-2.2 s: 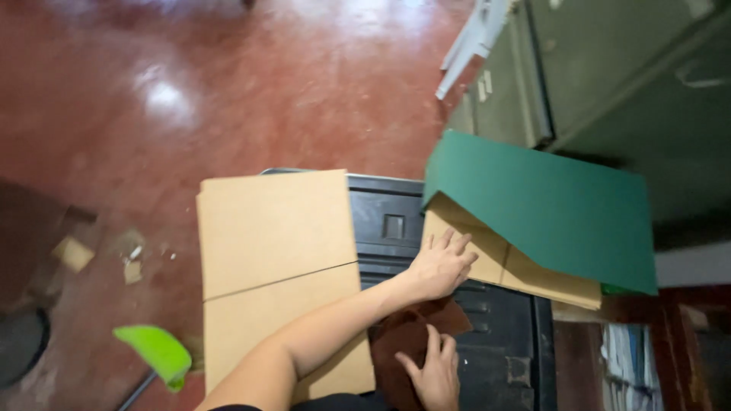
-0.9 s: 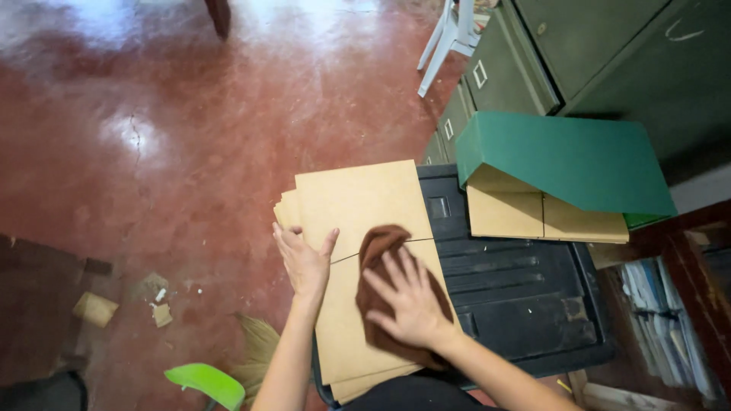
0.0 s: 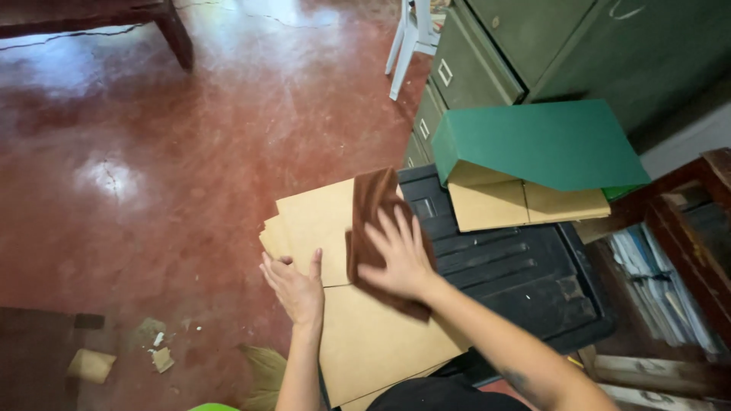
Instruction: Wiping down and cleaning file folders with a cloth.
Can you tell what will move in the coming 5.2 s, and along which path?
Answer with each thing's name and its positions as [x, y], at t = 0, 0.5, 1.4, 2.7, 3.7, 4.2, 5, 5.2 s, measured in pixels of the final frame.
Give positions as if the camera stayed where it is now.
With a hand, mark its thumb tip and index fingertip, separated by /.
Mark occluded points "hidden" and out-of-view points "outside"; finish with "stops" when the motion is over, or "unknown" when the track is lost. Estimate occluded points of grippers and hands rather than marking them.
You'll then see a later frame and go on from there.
brown cloth: [384, 237] [416, 228] [341, 229] [418, 282] [630, 321] [589, 327] [531, 218] [542, 229]
tan folder with black cord: [363, 283] [381, 284] [401, 258] [376, 257] [588, 252] [570, 270] [525, 189] [521, 195]
left hand: [320, 254]/[290, 262] [331, 261]/[299, 264] [376, 287]/[360, 271] [345, 259]/[319, 253] [487, 294]/[478, 273] [496, 280]/[489, 265] [489, 237]/[495, 208] [475, 228]/[484, 205]
right hand: [360, 272]/[366, 225] [427, 254]/[436, 239] [399, 283]/[385, 237] [405, 319]/[401, 276] [631, 322]/[671, 328] [596, 326]/[624, 340] [528, 213]/[552, 208] [552, 217]/[564, 220]

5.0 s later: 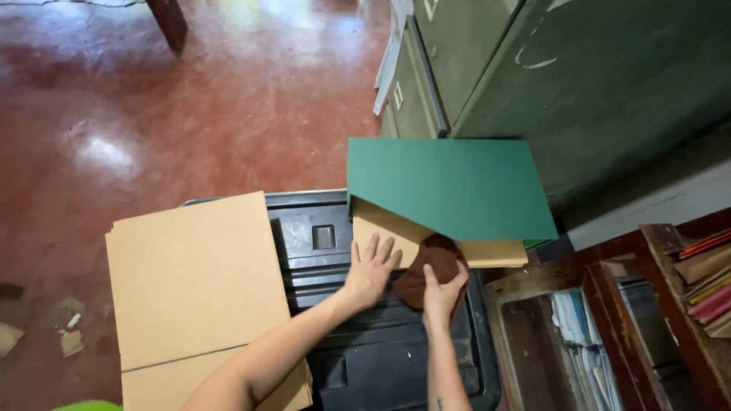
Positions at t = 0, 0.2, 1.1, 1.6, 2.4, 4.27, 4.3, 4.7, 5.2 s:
brown cloth: [432, 268] [434, 283] [207, 364] [177, 251] [279, 360] [304, 328] [302, 326] [256, 334] [357, 265]
tan folder with black cord: [425, 236] [422, 242] [410, 250] stops
tan folder with black cord: [203, 311] [203, 311] [203, 311] [203, 311] [218, 344] [224, 353] [226, 350] [216, 336] [250, 319]
left hand: [387, 280]/[399, 251] [377, 268]/[391, 245] [180, 297]/[142, 285] [194, 304]/[153, 284] [212, 299]/[183, 287] [176, 300]/[171, 266] [181, 299]/[179, 269] [188, 303]/[191, 279] [203, 293]/[190, 275]
right hand: [428, 262]/[457, 260] [441, 272]/[464, 276] [216, 386]/[240, 325] [144, 287]/[193, 236] [287, 344]/[315, 320] [312, 314]/[339, 298] [309, 313]/[334, 297] [249, 371]/[258, 325] [385, 255]/[390, 247]

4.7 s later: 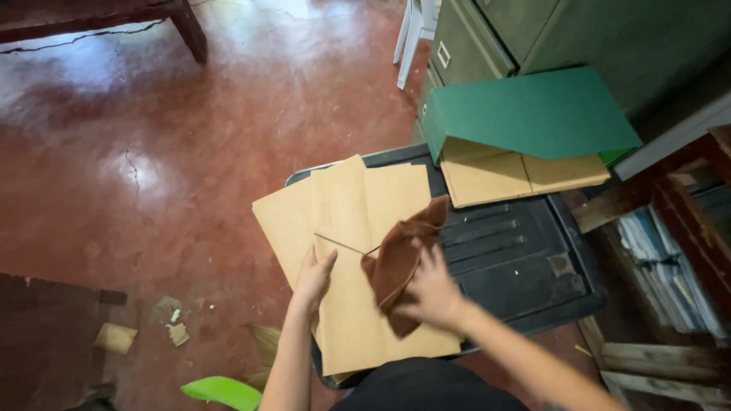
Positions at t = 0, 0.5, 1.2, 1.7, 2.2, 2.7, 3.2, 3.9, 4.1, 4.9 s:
brown cloth: [403, 263] [477, 189] [392, 203] [471, 264] [533, 216] [533, 216] [533, 216] [533, 216] [533, 216] [548, 245]
tan folder with black cord: [371, 268] [387, 256] [384, 264] [380, 250] [480, 189] [578, 246] [583, 235] [517, 169] [514, 174] [511, 166]
left hand: [338, 247]/[325, 233] [339, 242]/[316, 234] [343, 246]/[319, 235] [336, 246]/[318, 233] [481, 266]/[462, 253] [485, 267]/[479, 253] [485, 273]/[481, 253] [466, 208]/[449, 185] [458, 199]/[444, 184] [358, 249]/[324, 231]
right hand: [392, 302]/[387, 265] [504, 174]/[498, 172] [384, 228]/[384, 198] [474, 281]/[488, 256] [535, 311]/[516, 272] [602, 308]/[612, 304] [615, 301]/[628, 296] [551, 178]/[552, 182] [546, 184]/[549, 189] [571, 225]/[574, 213]

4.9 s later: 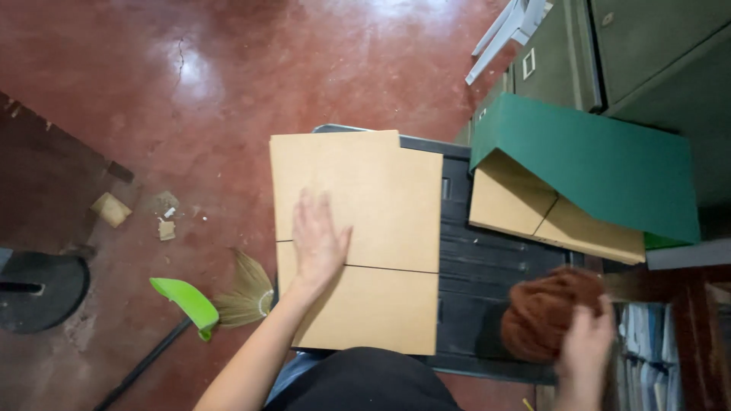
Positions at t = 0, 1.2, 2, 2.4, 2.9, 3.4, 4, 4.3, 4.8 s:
brown cloth: [551, 314] [420, 141] [616, 235] [432, 245] [346, 192] [395, 153] [326, 249] [413, 238] [450, 306]
tan folder with black cord: [365, 251] [393, 253] [480, 122] [347, 231] [360, 232] [361, 227] [362, 226] [356, 233] [406, 139]
left hand: [353, 226]/[328, 194] [371, 236]/[363, 199] [298, 163]/[331, 134] [307, 201]/[320, 195] [319, 182]/[312, 176] [321, 187]/[309, 182] [322, 185]/[308, 182] [321, 185]/[307, 190] [354, 161]/[352, 170]
right hand: [581, 299]/[590, 288] [430, 173]/[447, 130] [527, 210]/[559, 215] [475, 263]/[436, 209] [325, 217]/[343, 169] [368, 163]/[373, 137] [316, 267]/[300, 247] [391, 252]/[393, 233] [440, 311]/[463, 291]

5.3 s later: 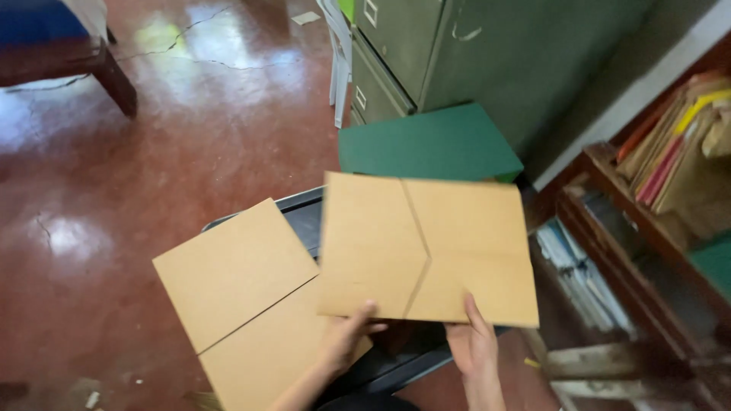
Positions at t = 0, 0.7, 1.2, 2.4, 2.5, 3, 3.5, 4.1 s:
brown cloth: [405, 336] [405, 336] [405, 336] [307, 328] [271, 345] [267, 343] [231, 268] [275, 231]
tan folder with black cord: [425, 251] [446, 219] [425, 202] [420, 195] stops
left hand: [375, 304]/[373, 294] [383, 275]/[380, 269] [376, 235]/[361, 225] [230, 278]/[185, 280] [236, 278]/[192, 273] [215, 281]/[183, 272] [217, 283]/[185, 274] [217, 284]/[184, 278]
right hand: [468, 298]/[467, 280] [484, 247]/[485, 237] [452, 208]/[454, 213] [317, 339]/[307, 300] [281, 377]/[261, 330] [293, 354]/[256, 333] [243, 273]/[222, 246] [292, 240]/[284, 209]

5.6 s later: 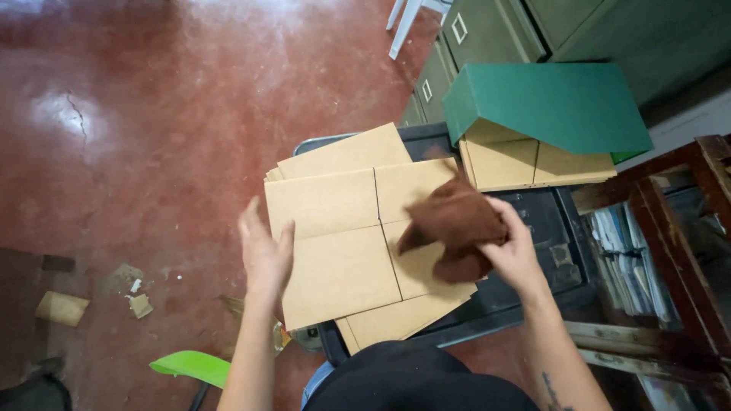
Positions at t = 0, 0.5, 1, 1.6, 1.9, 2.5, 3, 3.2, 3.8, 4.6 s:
brown cloth: [455, 228] [427, 168] [432, 257] [383, 246] [441, 292] [524, 281] stops
tan folder with black cord: [371, 240] [371, 233] [371, 233] [383, 254] [382, 251] [428, 168] [500, 211] [527, 229] [543, 187] [547, 157]
left hand: [294, 225]/[268, 204] [368, 207]/[356, 180] [368, 203]/[353, 176] [360, 191]/[352, 188] [371, 197]/[352, 189] [361, 166]/[354, 174] [501, 284]/[490, 303] [475, 268]/[481, 268] [489, 208]/[473, 198] [484, 200]/[472, 180]
right hand: [464, 246]/[471, 203] [409, 183]/[419, 158] [417, 287]/[415, 252] [347, 279]/[342, 251] [451, 332]/[420, 295] [485, 283]/[516, 260] [560, 287]/[558, 265] [573, 294]/[571, 279] [585, 220]/[579, 219] [525, 213]/[534, 200]

